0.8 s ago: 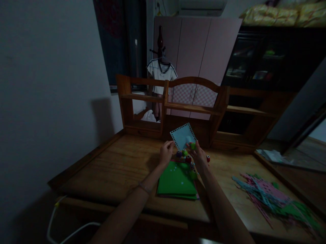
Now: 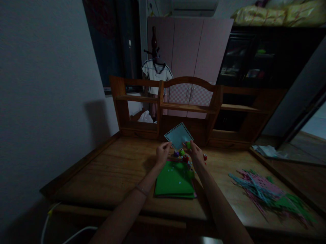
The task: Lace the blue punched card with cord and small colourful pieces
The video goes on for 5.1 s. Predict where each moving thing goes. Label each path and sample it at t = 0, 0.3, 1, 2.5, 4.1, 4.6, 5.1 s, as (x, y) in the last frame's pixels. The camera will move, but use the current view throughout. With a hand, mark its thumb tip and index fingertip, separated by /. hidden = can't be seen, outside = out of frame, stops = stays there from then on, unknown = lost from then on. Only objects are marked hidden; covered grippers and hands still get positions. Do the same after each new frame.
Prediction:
light blue punched card: (179, 136) (179, 136) (179, 137) (168, 135) (171, 137) (172, 135) (174, 136)
small green craft punch: (188, 145) (189, 145) (189, 146) (182, 151) (194, 147) (184, 151) (182, 151)
right hand: (192, 142)/(188, 144) (192, 142)/(188, 144) (193, 143)/(188, 144) (182, 146)/(181, 151) (198, 142)/(191, 147) (185, 146)/(185, 154) (184, 146)/(183, 153)

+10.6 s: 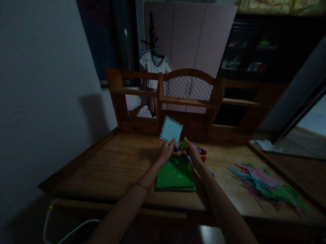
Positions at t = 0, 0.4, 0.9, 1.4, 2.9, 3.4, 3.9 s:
right hand: (186, 140)/(183, 148) (194, 137)/(185, 144) (195, 137)/(187, 145) (194, 136)/(187, 144) (195, 136)/(187, 141) (193, 136)/(186, 142) (191, 137)/(185, 142)

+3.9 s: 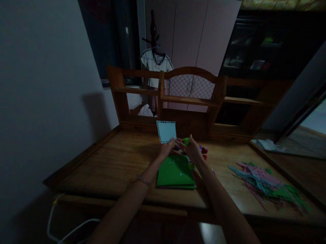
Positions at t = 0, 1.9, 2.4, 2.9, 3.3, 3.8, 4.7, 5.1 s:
light blue punched card: (167, 131) hidden hidden (176, 133) (178, 132) (180, 132) stops
small green craft punch: (186, 141) (192, 141) (191, 141) (191, 141) (193, 141) stops
right hand: (191, 135)/(185, 141) (197, 135)/(190, 141) (196, 135)/(189, 140) (196, 134)/(190, 140) (198, 135)/(193, 140) stops

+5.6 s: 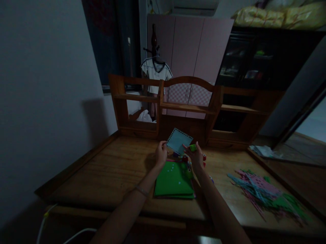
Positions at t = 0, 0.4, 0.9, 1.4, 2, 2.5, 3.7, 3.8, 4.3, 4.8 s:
light blue punched card: (179, 142) (178, 144) (179, 143) (178, 142) (172, 139) hidden (162, 136) stops
small green craft punch: (193, 148) (191, 148) (193, 148) (193, 147) (194, 147) (194, 148) (172, 164) stops
small red craft punch: (185, 159) (185, 159) (185, 159) (185, 159) (185, 159) (185, 159) hidden hidden (186, 155) (186, 149)
left hand: (166, 145)/(167, 143) (165, 142)/(166, 142) (178, 148)/(176, 153) (177, 148)/(175, 154) (174, 146)/(172, 152) unknown
right hand: (197, 144)/(192, 147) (195, 143)/(191, 146) (197, 143)/(193, 147) (197, 142)/(193, 146) (198, 143)/(192, 146) (198, 143)/(192, 147) (170, 165)/(171, 164) (171, 163)/(172, 162) (184, 154)/(185, 153) (184, 149)/(186, 150)

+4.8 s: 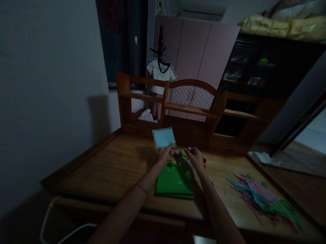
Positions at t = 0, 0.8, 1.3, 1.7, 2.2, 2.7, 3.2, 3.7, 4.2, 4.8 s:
light blue punched card: (164, 138) (175, 138) (177, 138) (178, 139) (180, 139) (182, 140) (182, 140) (181, 139) (180, 140) (178, 138)
small red craft punch: (187, 150) (184, 150) (184, 152) stops
left hand: (174, 143)/(173, 147) (177, 147)/(175, 154) (178, 147)/(179, 151) (178, 148)/(178, 149) (179, 148)/(180, 148) (180, 150)/(181, 151) stops
right hand: (185, 150)/(187, 151) (186, 148)/(184, 149) (185, 149)/(184, 152) stops

